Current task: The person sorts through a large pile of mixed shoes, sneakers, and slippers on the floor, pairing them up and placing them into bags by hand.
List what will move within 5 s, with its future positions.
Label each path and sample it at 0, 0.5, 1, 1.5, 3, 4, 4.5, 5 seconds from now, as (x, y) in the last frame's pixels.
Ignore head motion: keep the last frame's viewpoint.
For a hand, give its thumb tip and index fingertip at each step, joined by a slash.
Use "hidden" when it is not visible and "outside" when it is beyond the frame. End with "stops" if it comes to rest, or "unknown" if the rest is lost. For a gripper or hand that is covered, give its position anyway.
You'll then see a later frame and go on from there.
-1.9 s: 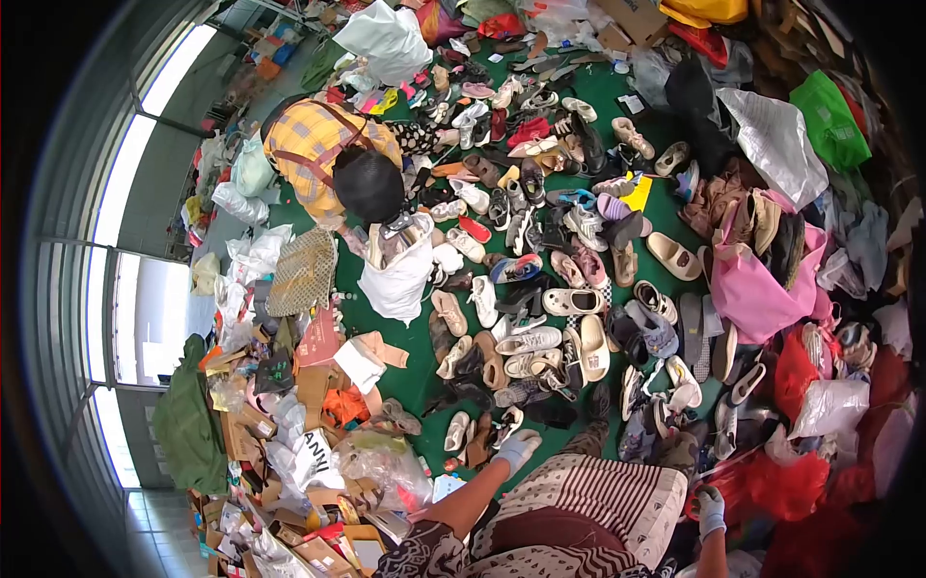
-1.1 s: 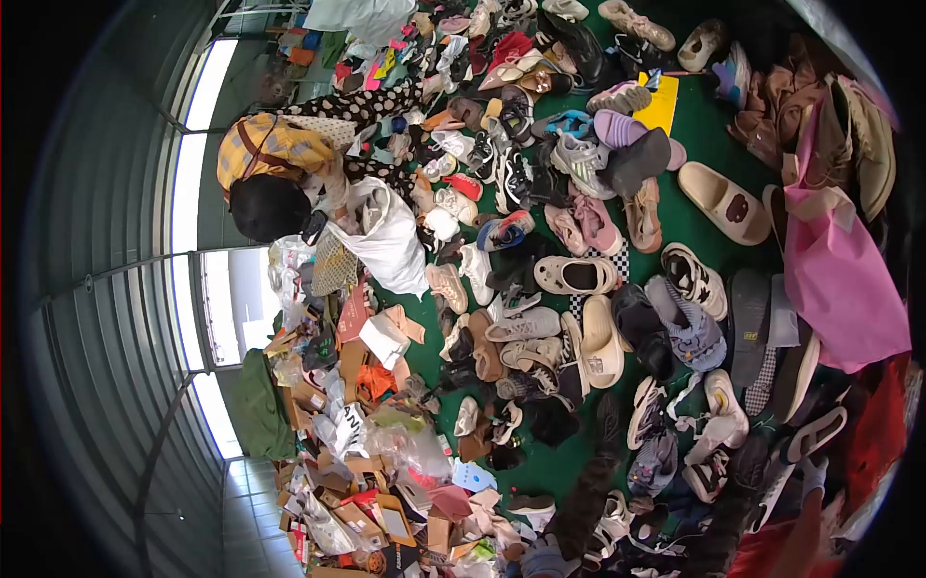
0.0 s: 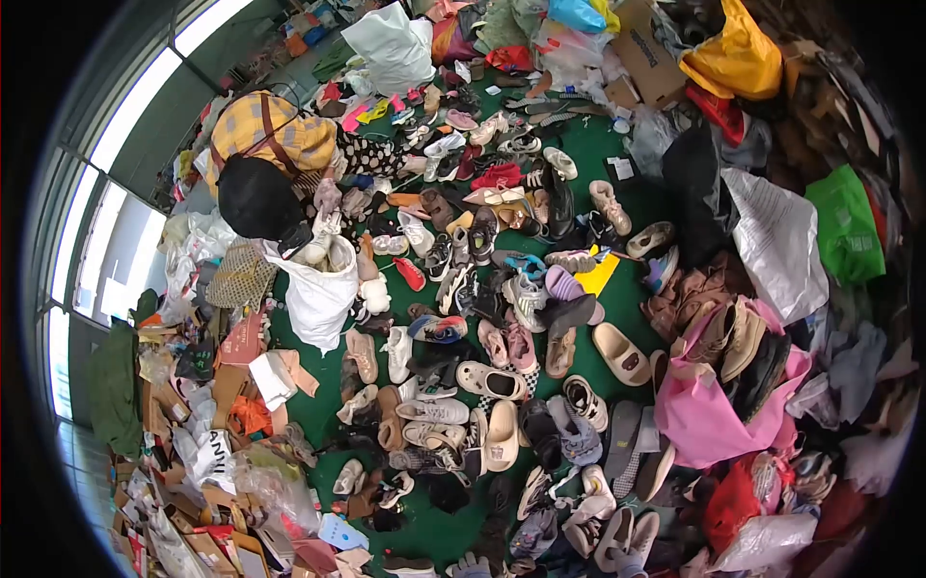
pair of white strap shoes: (628, 542) (515, 553) (452, 534) (343, 484) (306, 216) (273, 259) (276, 276) (278, 267)
left hand: (508, 574)/(484, 556) (504, 568)/(512, 557) (457, 572)/(472, 548) (363, 528)/(382, 515) (345, 577)/(357, 576) outside outside outside
right hand: (610, 551)/(626, 541) (519, 571)/(531, 567) outside/(475, 562) (386, 553)/(400, 535) (313, 234)/(324, 237) (280, 271)/(292, 275) (288, 296)/(301, 298) (288, 279)/(294, 283)

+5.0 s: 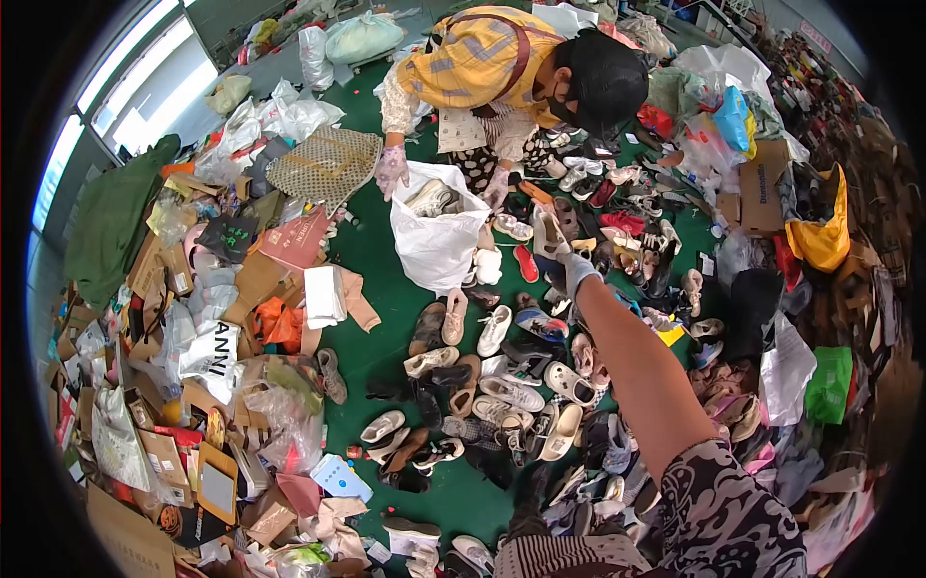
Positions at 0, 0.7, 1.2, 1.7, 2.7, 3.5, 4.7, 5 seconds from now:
pair of white strap shoes: (548, 236) (556, 285) (641, 233) (597, 445) (629, 473) (596, 524) hidden hidden
left hand: outside/(467, 576) (467, 570)/(469, 566) (467, 574)/(466, 567) (469, 560)/(470, 558) (620, 503)/(619, 505) (593, 535)/(590, 544) (649, 318)/(645, 315) (508, 465)/(503, 465)
right hand: (555, 253)/(556, 258) (568, 298)/(569, 305) (645, 250)/(644, 258) (617, 460)/(617, 463) (641, 543)/(637, 533) outside (587, 572)/(585, 569) outside

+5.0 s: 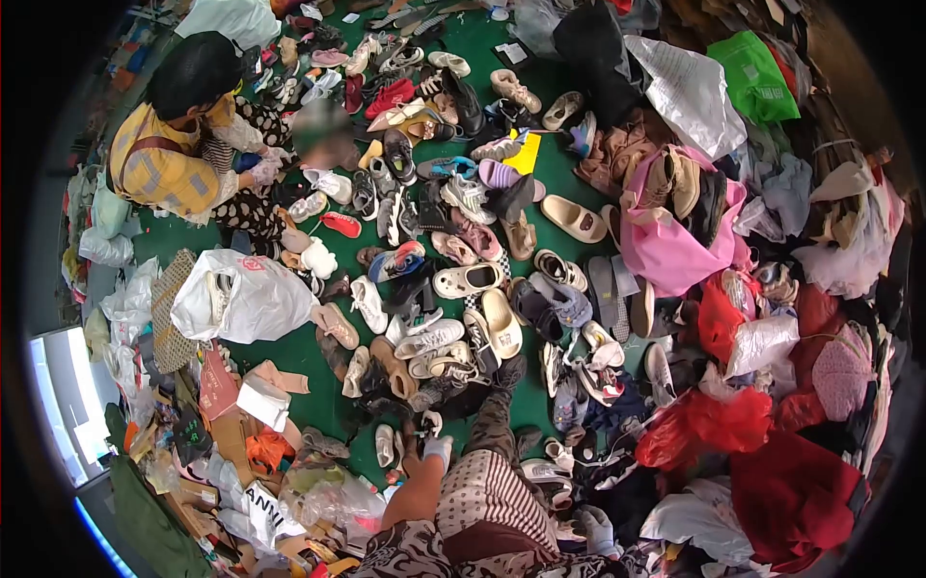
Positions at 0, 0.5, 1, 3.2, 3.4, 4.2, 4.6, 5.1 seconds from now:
left hand: (453, 436)/(451, 438) (487, 447)/(485, 440) (485, 464)/(467, 447) (462, 452)/(462, 449) (434, 458)/(425, 455) (450, 456)/(439, 438) (466, 507)/(456, 494) (463, 534)/(454, 522)
right hand: (586, 513)/(584, 507) (584, 520)/(579, 514) (586, 498)/(589, 486) (519, 345)/(513, 338) (664, 428)/(663, 429) (602, 534)/(602, 529) (584, 568)/(585, 565) (574, 566)/(572, 562)

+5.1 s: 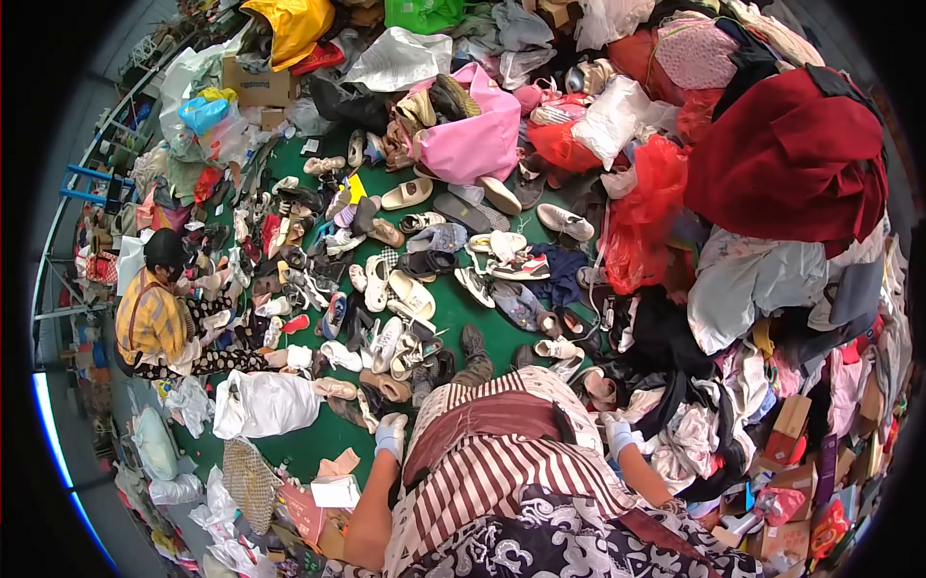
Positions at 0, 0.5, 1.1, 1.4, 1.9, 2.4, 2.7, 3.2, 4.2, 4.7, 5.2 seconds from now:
white sneaker with yellow insole: (499, 195) (499, 195) (499, 195) (499, 195) (499, 195) (499, 195) (492, 188) (500, 201) (487, 231) (489, 221) (538, 235)
white sneaker with yellow insole: (498, 243) (498, 243) (498, 243) (498, 243) (498, 243) (498, 243) (498, 243) (498, 243) (498, 243) (500, 246) (540, 269)
left hand: (406, 416)/(402, 414) (399, 440)/(397, 436) (402, 402)/(404, 404) (430, 346)/(427, 350) (471, 329)/(457, 339) (507, 340)/(486, 350) (511, 338)/(488, 349) (513, 339)/(489, 353) (516, 354)/(493, 365) (513, 349)/(492, 357) (531, 273)/(541, 286)
right hand: (603, 414)/(601, 413) (607, 383)/(605, 381) (573, 355)/(574, 355) (562, 280)/(561, 278) (515, 231)/(516, 224) (510, 206)/(514, 197) (507, 204)/(498, 193) (518, 215)/(508, 207) (505, 228)/(504, 235) (503, 221)/(510, 225) (559, 239)/(557, 254)

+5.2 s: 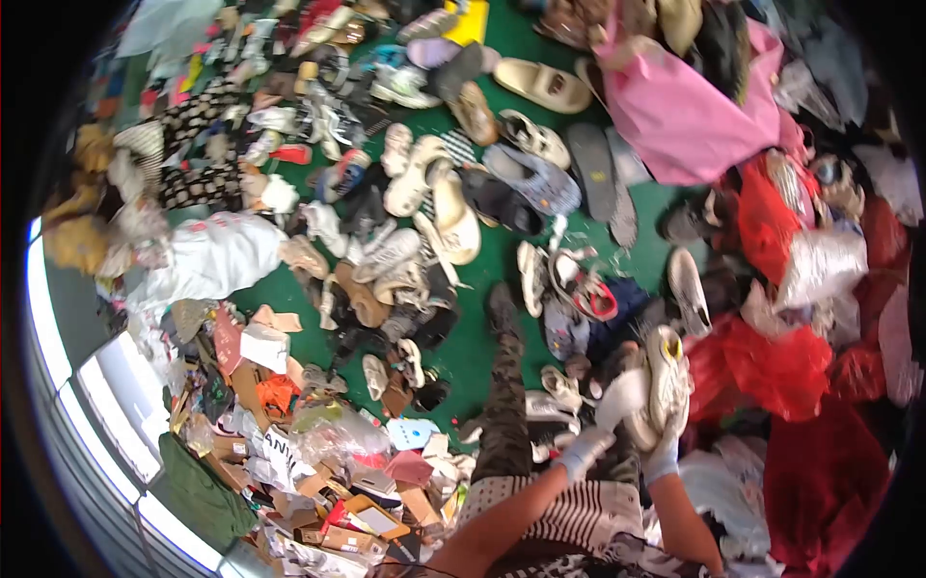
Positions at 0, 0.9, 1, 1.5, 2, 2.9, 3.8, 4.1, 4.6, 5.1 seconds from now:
white sneaker with yellow insole: (666, 379) (619, 430) (615, 432) (718, 408) (571, 450) (532, 448) (403, 402) (344, 407) (315, 376) (249, 320)
white sneaker with yellow insole: (627, 402) (559, 423) (552, 419) (462, 400) (509, 447) (504, 462) (392, 418) (340, 418) (309, 383) (246, 327)
left hand: (615, 435)/(608, 437) (584, 474)/(601, 469) (582, 462)/(598, 456) (453, 424)/(464, 418) (521, 502)/(544, 496) (533, 490)/(530, 470) (342, 471)/(351, 461) (286, 453)/(289, 449) (242, 431)/(247, 426) (167, 384)/(171, 374)
right hand: (676, 413)/(657, 404) (566, 449)/(560, 427) (562, 455)/(560, 428) (666, 427)/(653, 394) (536, 492)/(537, 472) (491, 540)/(494, 520) (363, 521)/(372, 491) (511, 431)/(523, 409) (601, 408)/(605, 394) (518, 464)/(529, 446)

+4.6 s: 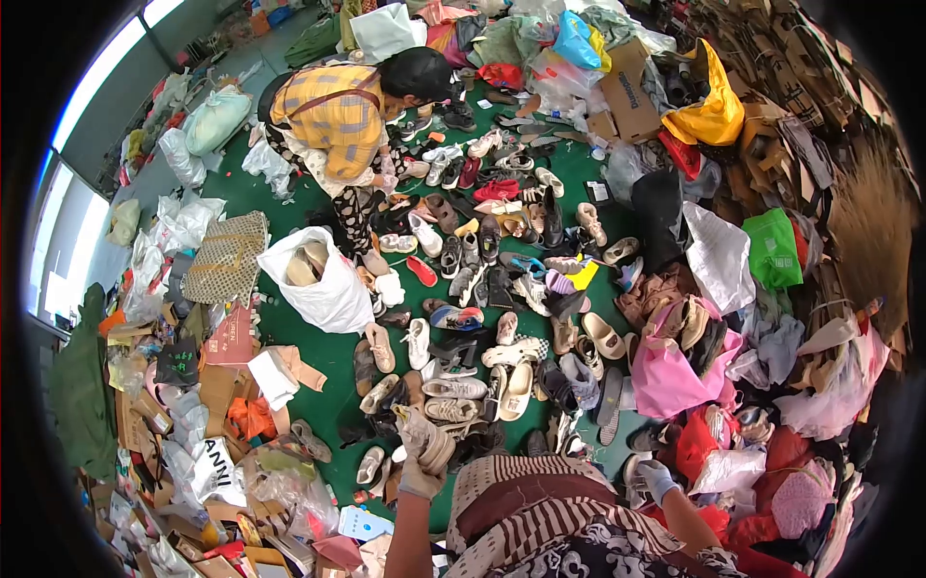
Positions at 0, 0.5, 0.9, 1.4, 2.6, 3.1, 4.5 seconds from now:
white sneaker with yellow insole: (433, 438) (384, 370) (300, 249) (322, 255) stops
white sneaker with yellow insole: (418, 441) (372, 371) (293, 257) (304, 261) stops
left hand: (418, 444)/(429, 443) (339, 366)/(352, 363) (273, 278)/(271, 296) (429, 475)/(426, 481) (406, 502)/(406, 500) (399, 498)/(399, 494) (446, 457)/(444, 456)
right hand: (640, 466)/(638, 465) (608, 486)/(609, 482) (598, 489)/(598, 485) (592, 496)/(594, 491) (595, 519)/(598, 513) (580, 541)/(580, 536) (623, 406)/(624, 405)

